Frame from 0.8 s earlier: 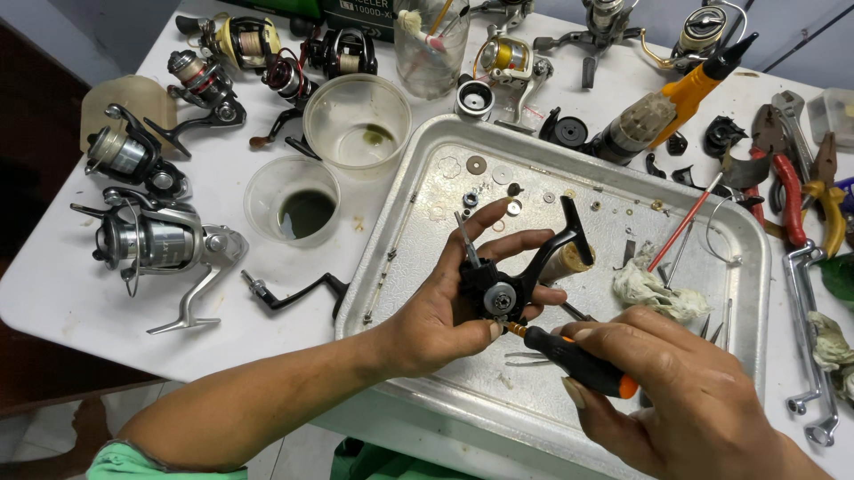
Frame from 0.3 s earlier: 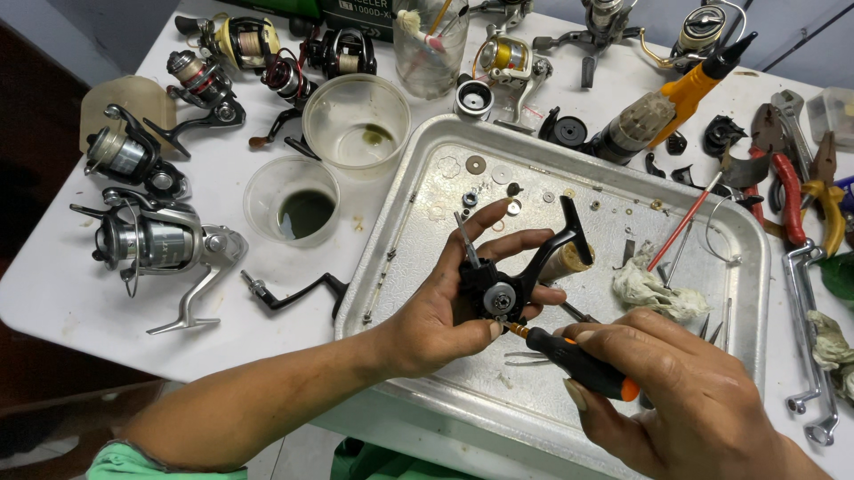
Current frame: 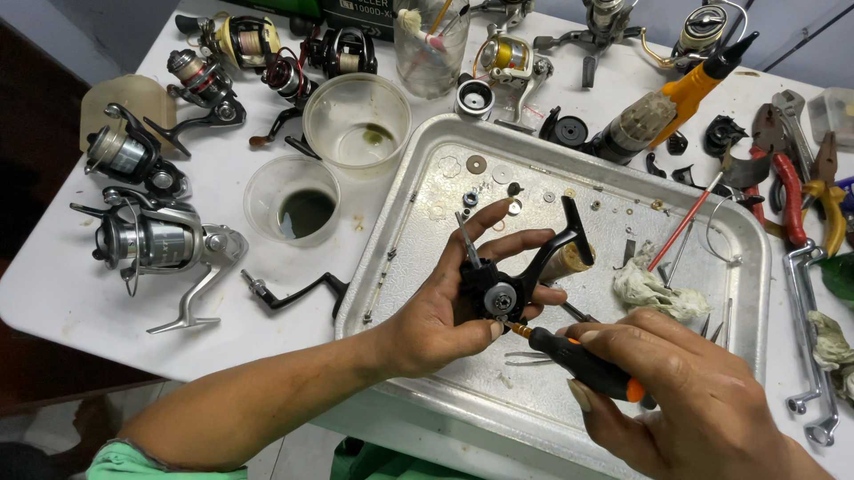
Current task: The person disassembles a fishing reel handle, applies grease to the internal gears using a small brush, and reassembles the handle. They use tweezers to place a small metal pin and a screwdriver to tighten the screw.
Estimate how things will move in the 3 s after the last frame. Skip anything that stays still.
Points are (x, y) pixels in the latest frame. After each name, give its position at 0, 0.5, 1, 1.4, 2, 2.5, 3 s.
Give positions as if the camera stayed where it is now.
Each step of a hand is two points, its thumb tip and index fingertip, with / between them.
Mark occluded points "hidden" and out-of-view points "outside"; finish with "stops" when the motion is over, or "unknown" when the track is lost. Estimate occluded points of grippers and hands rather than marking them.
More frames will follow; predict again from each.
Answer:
black fishing reel body: (502, 284) (503, 285) (500, 284) (494, 281) (490, 275) (487, 271) (486, 268)
black and orange screwdriver: (575, 359) (572, 357) (570, 362) (565, 359) (561, 344) (557, 339) (561, 335)
left hand: (507, 322)/(504, 207) (507, 321)/(505, 208) (501, 321)/(506, 213) (497, 316)/(498, 213) (489, 313)/(503, 233) (483, 307)/(499, 241) (489, 304)/(498, 241)
right hand: (580, 384)/(587, 334) (572, 380)/(580, 334) (556, 380)/(607, 357) (548, 404)/(627, 384) (555, 379)/(630, 368) (564, 367)/(600, 329) (566, 363)/(627, 366)

